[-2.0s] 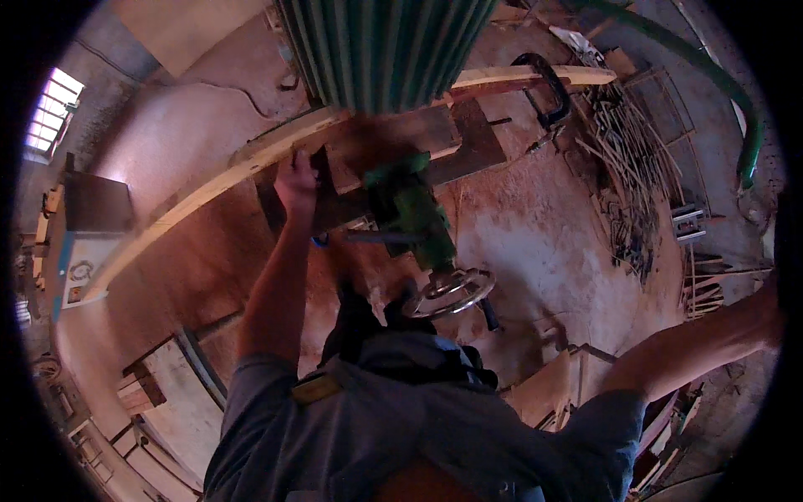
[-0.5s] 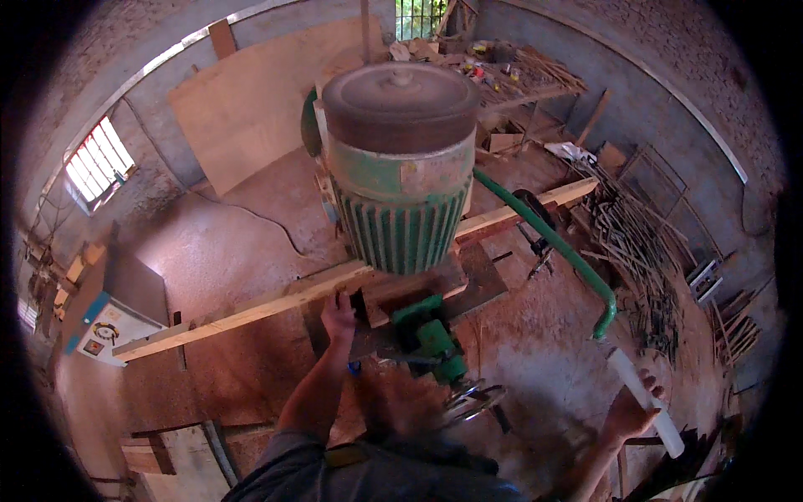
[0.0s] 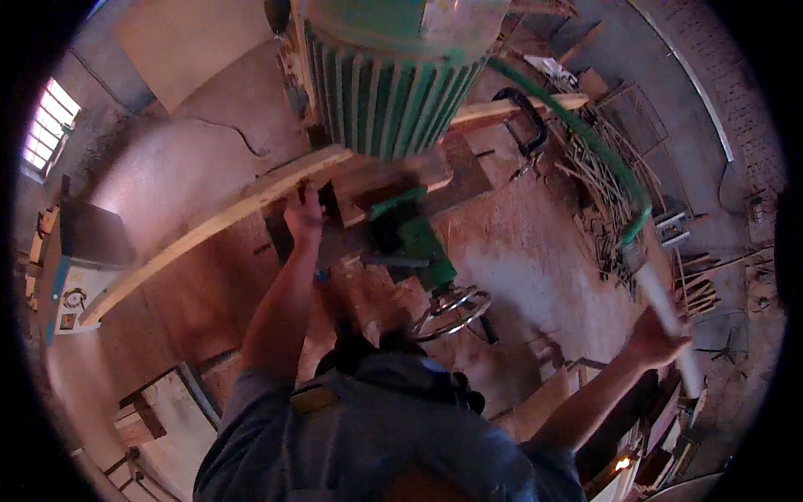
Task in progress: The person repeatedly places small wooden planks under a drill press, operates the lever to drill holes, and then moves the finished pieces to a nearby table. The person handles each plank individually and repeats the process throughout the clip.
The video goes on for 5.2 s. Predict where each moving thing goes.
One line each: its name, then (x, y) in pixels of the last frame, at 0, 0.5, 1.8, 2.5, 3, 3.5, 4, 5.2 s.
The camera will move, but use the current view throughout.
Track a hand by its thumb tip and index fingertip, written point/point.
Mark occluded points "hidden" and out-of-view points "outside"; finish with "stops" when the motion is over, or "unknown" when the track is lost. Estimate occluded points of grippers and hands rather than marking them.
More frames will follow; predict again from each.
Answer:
small reddish wooden plank: (364, 163) (372, 153) (215, 258) (226, 404) (220, 424) (236, 466) (253, 482) (250, 485)
left hand: (310, 186)/(305, 183) (314, 182)/(306, 185) (152, 305)/(154, 290) (215, 430)/(208, 396) (217, 444)/(212, 420) (230, 471)/(235, 471) (243, 485)/(250, 490) (156, 420)/(166, 424)
right hand: (694, 339)/(693, 313) (682, 108)/(655, 84) (399, 253)/(401, 234) (282, 377)/(252, 366) (260, 414)/(230, 403) (241, 416)/(229, 408) (238, 399)/(232, 389) (250, 382)/(251, 373)

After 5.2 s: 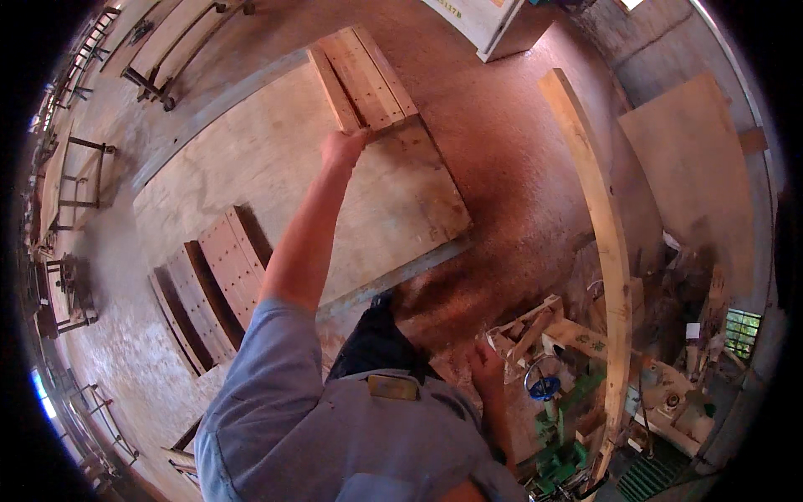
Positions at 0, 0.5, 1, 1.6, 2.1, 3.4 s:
small reddish wooden plank: (335, 92) (447, 236) (525, 400) (602, 364) (597, 368) (600, 421)
left hand: (367, 134)/(359, 149) (465, 343)/(466, 316) (518, 365)/(530, 329) (602, 321)/(601, 320) (602, 329)/(600, 325) (602, 391)/(596, 382)
right hand: (471, 353)/(473, 346) (459, 313)/(467, 291) (508, 427)/(524, 409) outside/(543, 497) outside/(537, 501) outside/(536, 497)

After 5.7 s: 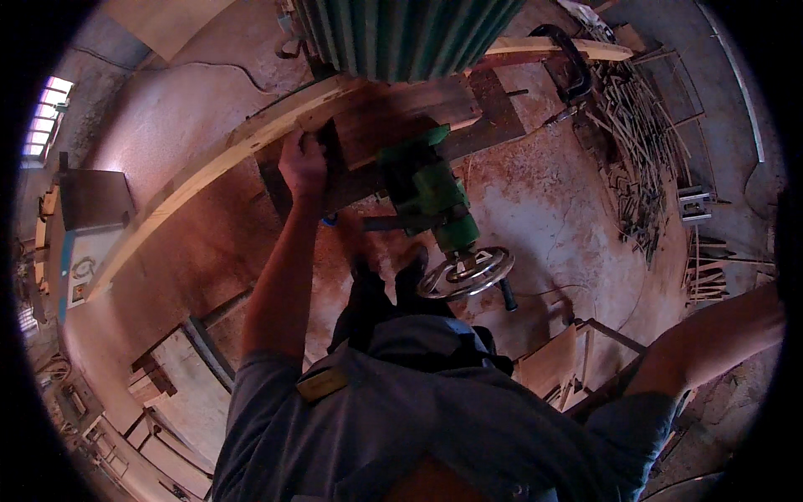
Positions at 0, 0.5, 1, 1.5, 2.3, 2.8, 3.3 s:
long green drill press lever with white grip: hidden hidden (750, 161) (709, 173) (668, 178) hidden hidden
dark metal vise locking handle: (398, 222) (398, 222) (398, 222) (398, 222) (398, 222) (398, 222) (475, 196)

